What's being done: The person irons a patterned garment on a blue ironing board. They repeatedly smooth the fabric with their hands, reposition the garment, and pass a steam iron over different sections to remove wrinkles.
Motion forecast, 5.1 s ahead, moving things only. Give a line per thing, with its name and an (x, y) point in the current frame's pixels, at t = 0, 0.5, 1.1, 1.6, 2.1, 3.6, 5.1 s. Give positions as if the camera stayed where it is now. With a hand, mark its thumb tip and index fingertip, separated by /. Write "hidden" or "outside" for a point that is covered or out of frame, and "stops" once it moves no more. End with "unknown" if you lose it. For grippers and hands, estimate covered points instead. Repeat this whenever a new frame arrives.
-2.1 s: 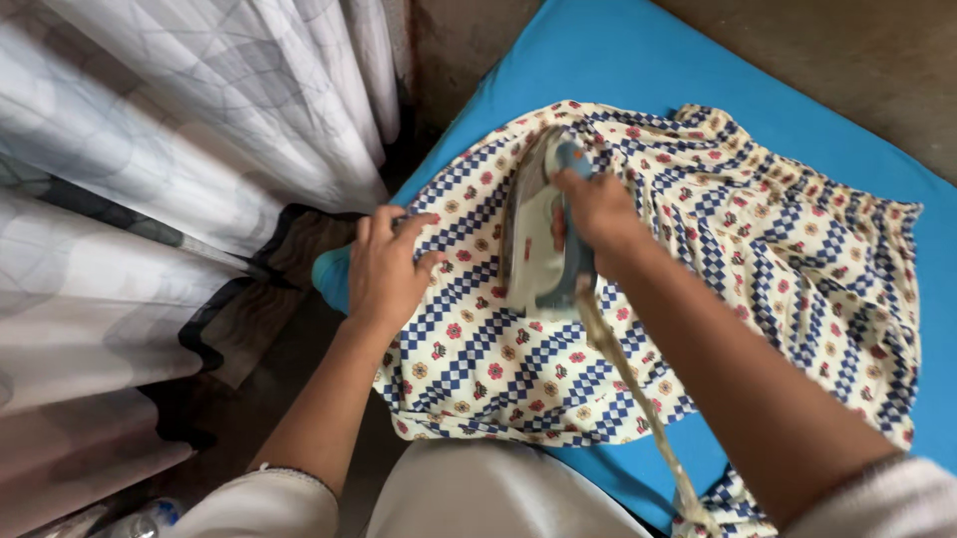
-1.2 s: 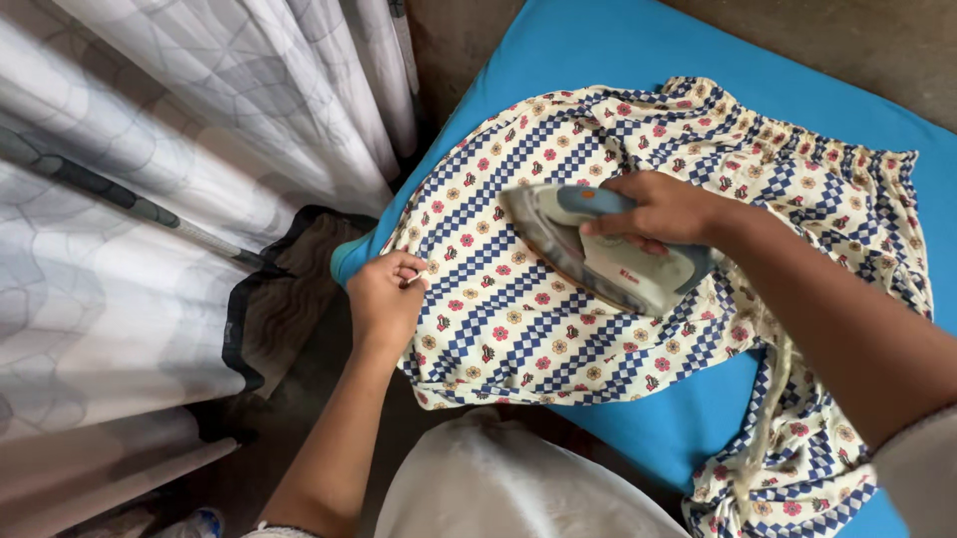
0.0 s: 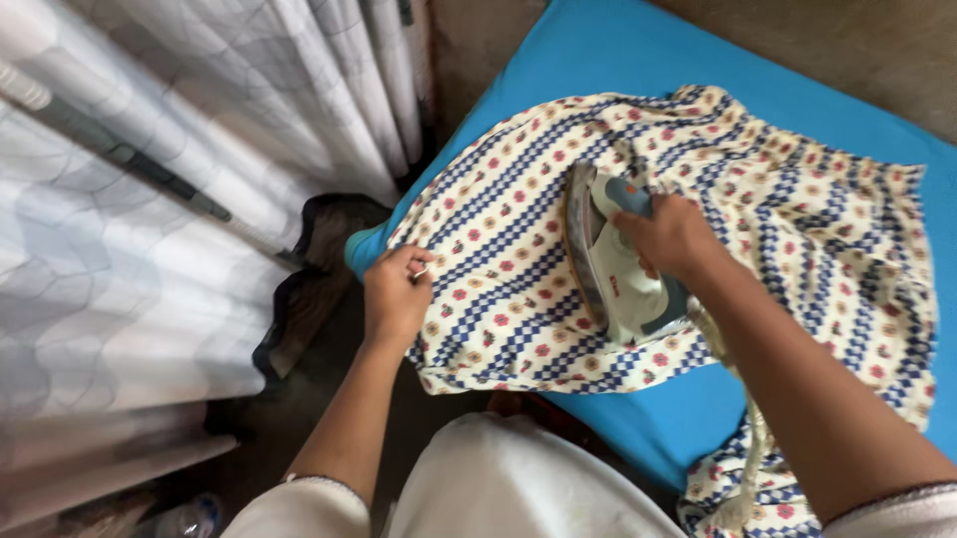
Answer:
white and blue-grey steam iron: (622, 254) (649, 345) (819, 477) outside outside outside outside
cream trousers with blue diamond and floral pattern: (665, 247) (666, 301) (666, 301) (666, 301) (666, 301) (679, 338) (835, 217)
left hand: (426, 273)/(429, 256) (499, 291)/(493, 250) (572, 338)/(561, 276) (628, 363)/(605, 297) (622, 365)/(615, 330) (718, 380)/(738, 297) outside
right hand: (616, 218)/(638, 252) (616, 319)/(635, 307) (824, 476)/(828, 461) outside outside (764, 466)/(753, 452) outside

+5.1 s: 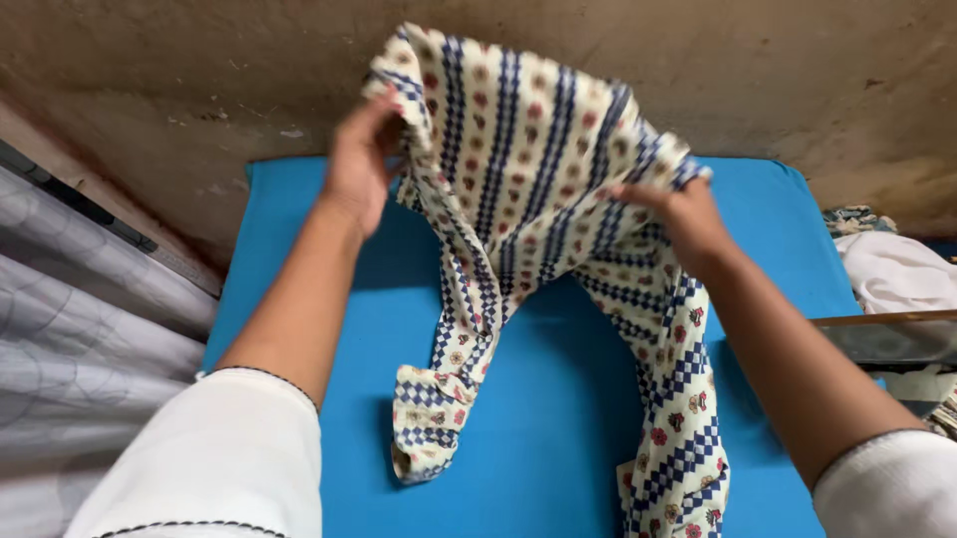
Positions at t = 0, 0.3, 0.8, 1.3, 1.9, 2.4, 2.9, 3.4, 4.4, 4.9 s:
cream trousers with blue diamond and floral pattern: (546, 224) (552, 248) (555, 262) (518, 285) (530, 280) (519, 281) (557, 264) (578, 293) (559, 322) (559, 315)
left hand: (384, 99)/(409, 97) (499, 336)/(444, 289) (459, 315)/(478, 315) (384, 371)/(402, 367) (387, 417)/(389, 413) (415, 371)/(367, 354) (510, 413)/(493, 360) (448, 319)/(416, 299) (444, 229)/(428, 219) (435, 364)/(406, 358)
right hand: (614, 195)/(638, 178) (573, 292)/(584, 282) (526, 323)/(515, 331) (547, 379)/(546, 379) (517, 456)/(510, 461) (571, 297)/(557, 295) (590, 244)/(591, 235) (592, 301)/(596, 281) (644, 345)/(643, 349) (560, 397)/(576, 393)

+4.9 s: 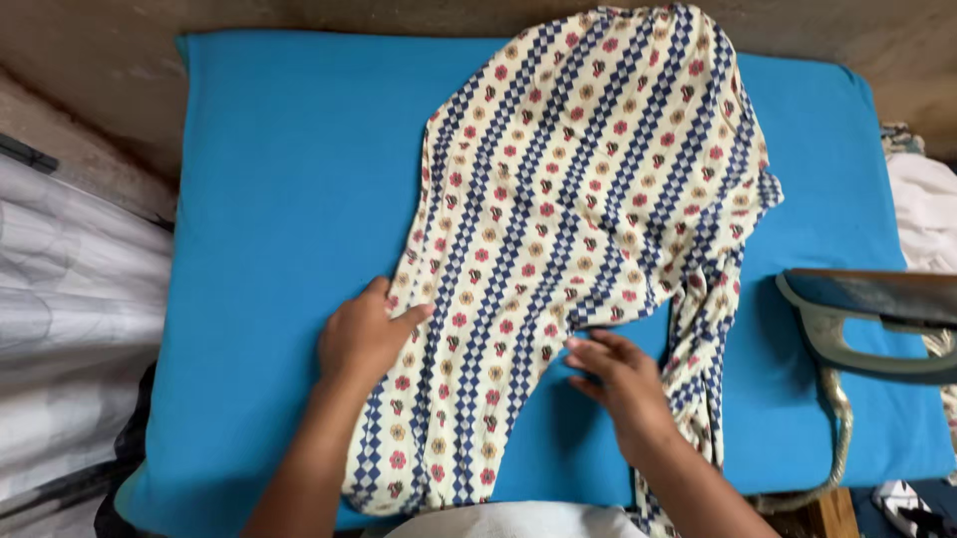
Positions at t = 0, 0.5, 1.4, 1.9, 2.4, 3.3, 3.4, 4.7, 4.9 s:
white and blue-grey steam iron: (873, 320) (873, 320) (873, 320) (873, 320) (873, 320) (873, 320) (873, 320) (906, 291) (904, 268)
cream trousers with blue diamond and floral pattern: (561, 239) (573, 255) (568, 249) (568, 243) (558, 236) (548, 244) (544, 244) (561, 247) (561, 247)
left hand: (432, 308)/(395, 299) (395, 438)/(403, 379) (314, 405)/(305, 376) (403, 232)/(399, 233) (369, 226)/(361, 227) (362, 280)/(374, 266) (352, 265)/(358, 250) (479, 355)/(450, 317) (501, 364)/(449, 314)
right hand: (577, 342)/(587, 331) (556, 371)/(546, 376) (606, 347)/(591, 349) (614, 332)/(608, 345) (614, 330)/(612, 351) (614, 335)/(617, 365) (614, 336)/(616, 365) (850, 333)/(882, 333) (878, 319)/(897, 313)

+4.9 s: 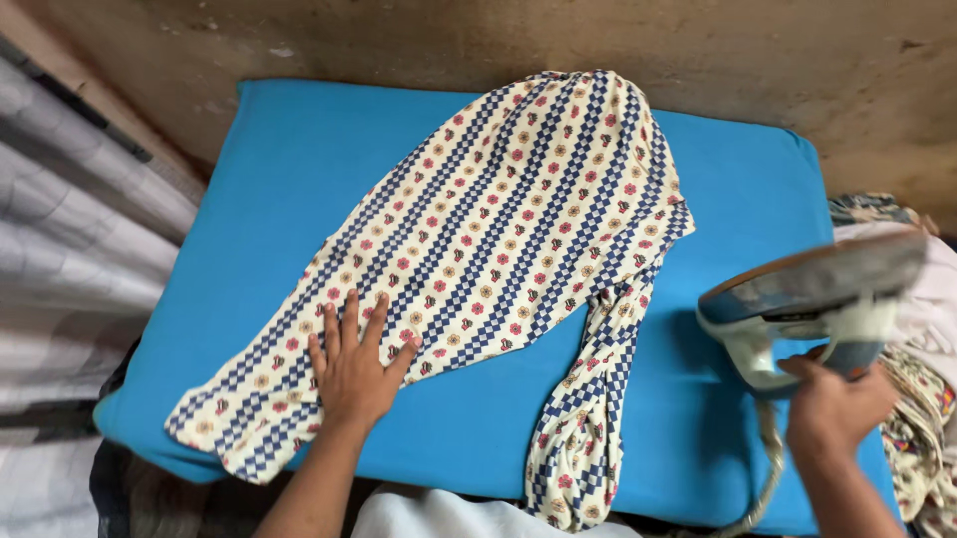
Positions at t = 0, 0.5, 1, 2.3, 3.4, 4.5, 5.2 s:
white and blue-grey steam iron: (808, 311) (578, 246) (478, 245) (457, 215) (444, 216) stops
cream trousers with blue diamond and floral pattern: (493, 254) (493, 254) (493, 254) (477, 264) (465, 270) (465, 268) (466, 262)
left hand: (418, 345)/(383, 297) (385, 333)/(360, 323) (369, 178)/(372, 170) (388, 204)/(375, 188) (364, 210)/(364, 213) (373, 208)/(368, 211) (358, 202)/(351, 207)
right hand: (789, 360)/(805, 355) (580, 217)/(594, 231) (464, 210)/(491, 241) (444, 191)/(470, 198) (425, 194)/(459, 197) stops

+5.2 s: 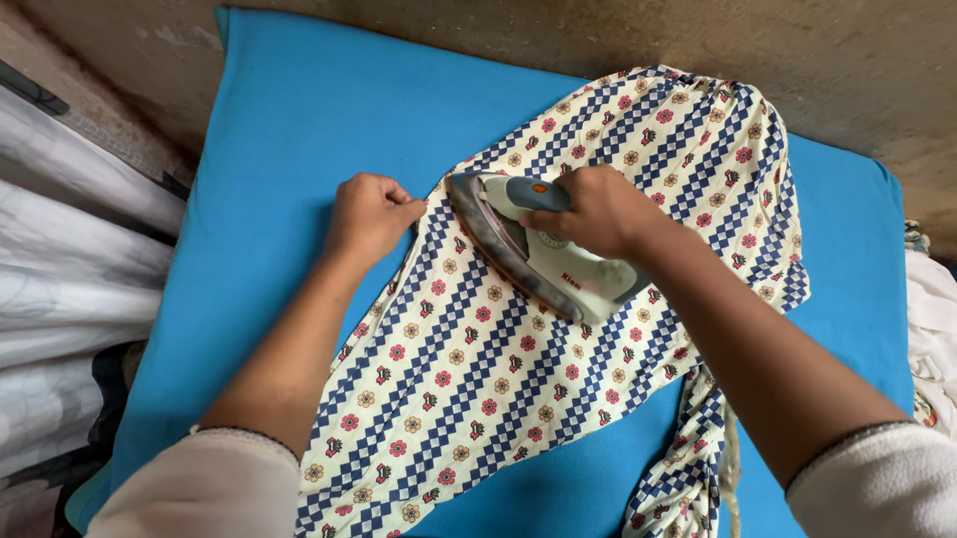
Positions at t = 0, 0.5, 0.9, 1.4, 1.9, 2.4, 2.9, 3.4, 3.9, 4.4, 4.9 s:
white and blue-grey steam iron: (541, 245) (530, 244) (494, 254) (494, 285) (495, 339) (490, 347) (485, 371) (455, 302) (485, 400) (475, 377) (457, 365)
cream trousers with blue diamond and floral pattern: (576, 314) (590, 311) (588, 301) (592, 296) (593, 302) (588, 305) (595, 316) (593, 287) (602, 302) (599, 302) (587, 293)
left hand: (420, 207)/(408, 210) (437, 263)/(417, 239) (407, 306)/(389, 272) (378, 300)/(372, 307) (337, 362)/(328, 345) (331, 349)/(307, 355) (303, 441)/(309, 423) (303, 447)/(288, 398) (380, 298)/(374, 289) (361, 313)/(357, 291) (327, 319)/(329, 319)
right hand: (526, 222)/(557, 220) (512, 211)/(545, 211) (466, 226)/(505, 230) (468, 258)/(508, 251) (474, 310)/(512, 304) (469, 315)/(511, 307) (461, 338)/(498, 330) (419, 265)/(460, 261) (461, 364)/(506, 377) (454, 346)/(494, 341) (420, 349)/(465, 333)

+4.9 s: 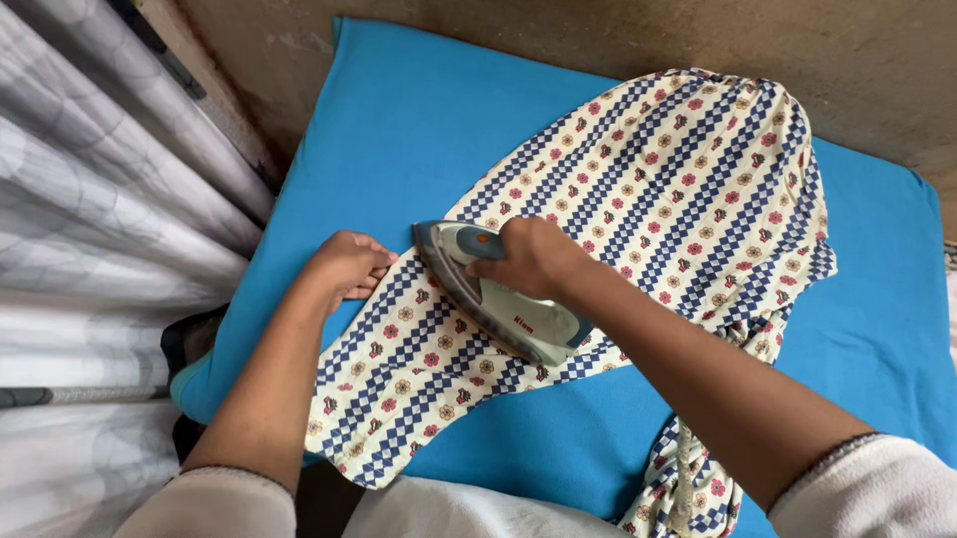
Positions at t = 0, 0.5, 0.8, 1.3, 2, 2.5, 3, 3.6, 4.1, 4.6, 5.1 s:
white and blue-grey steam iron: (501, 291) (473, 284) (436, 335) (382, 363) (449, 385) (577, 384) (666, 333) (659, 342) (672, 262) (601, 331) (607, 298)
cream trousers with blue diamond and floral pattern: (621, 247) (624, 246) (595, 233) (592, 231) (614, 244) (597, 256) stops
left hand: (394, 256)/(394, 261) (347, 323)/(351, 326) (336, 360)/(326, 362) (280, 387)/(268, 370) (307, 414)/(272, 411) (438, 312)/(414, 274) (447, 323)/(408, 283) (517, 286)/(516, 247) (566, 195)/(574, 176) (592, 162)/(590, 134) (595, 123)/(589, 124)
right hand: (472, 270)/(510, 269) (441, 259)/(477, 249) (402, 316)/(441, 300) (348, 361)/(385, 333) (425, 362)/(461, 366) (565, 358)/(578, 372) (682, 287)/(681, 320) (664, 314)/(673, 330) (677, 235)/(686, 252) (596, 341)/(596, 334) (615, 292)/(618, 282)

